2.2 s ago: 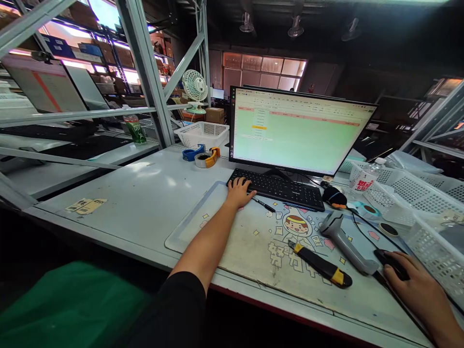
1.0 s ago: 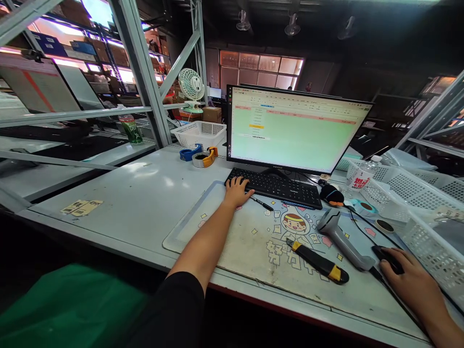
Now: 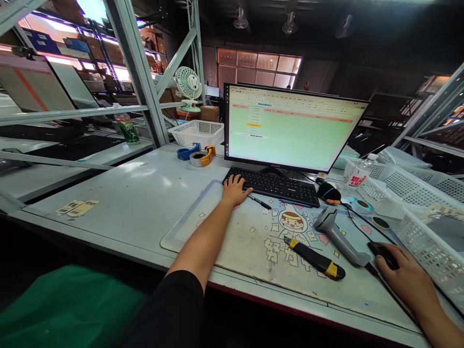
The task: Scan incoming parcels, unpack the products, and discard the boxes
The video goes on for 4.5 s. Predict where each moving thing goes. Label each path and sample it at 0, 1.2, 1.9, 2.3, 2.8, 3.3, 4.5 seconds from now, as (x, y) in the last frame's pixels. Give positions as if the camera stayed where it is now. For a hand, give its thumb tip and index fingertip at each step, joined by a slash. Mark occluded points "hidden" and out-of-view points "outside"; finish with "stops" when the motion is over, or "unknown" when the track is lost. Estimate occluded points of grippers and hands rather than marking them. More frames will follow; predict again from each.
left hand: (251, 188)/(246, 182) (250, 188)/(245, 180) (250, 188)/(245, 180) (252, 189)/(249, 182) (252, 189)/(249, 181) (252, 189)/(248, 181) (286, 190)/(281, 184)

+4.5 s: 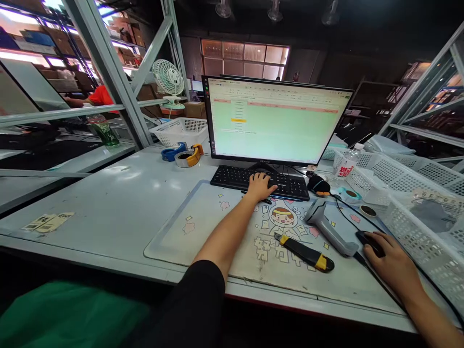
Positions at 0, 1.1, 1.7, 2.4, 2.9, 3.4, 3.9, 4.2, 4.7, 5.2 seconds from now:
left hand: (275, 186)/(270, 180) (281, 190)/(274, 178) (282, 190)/(275, 179) (283, 190)/(275, 179) (282, 190)/(275, 178) (282, 190)/(275, 178) (277, 187)/(272, 175) (279, 190)/(273, 184) (262, 177)/(256, 179) (224, 186)/(219, 177)

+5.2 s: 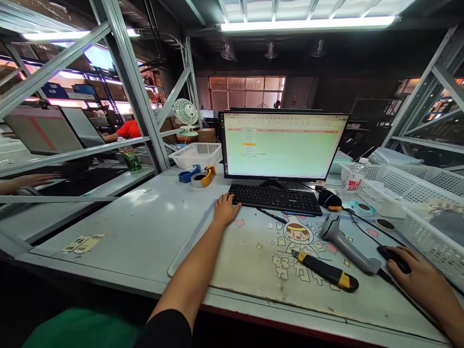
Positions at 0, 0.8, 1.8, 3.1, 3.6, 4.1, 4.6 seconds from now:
left hand: (238, 204)/(233, 195) (239, 204)/(234, 196) (239, 204)/(234, 196) (239, 204)/(234, 196) (250, 201)/(247, 194) (298, 203)/(289, 191) (299, 205)/(289, 193)

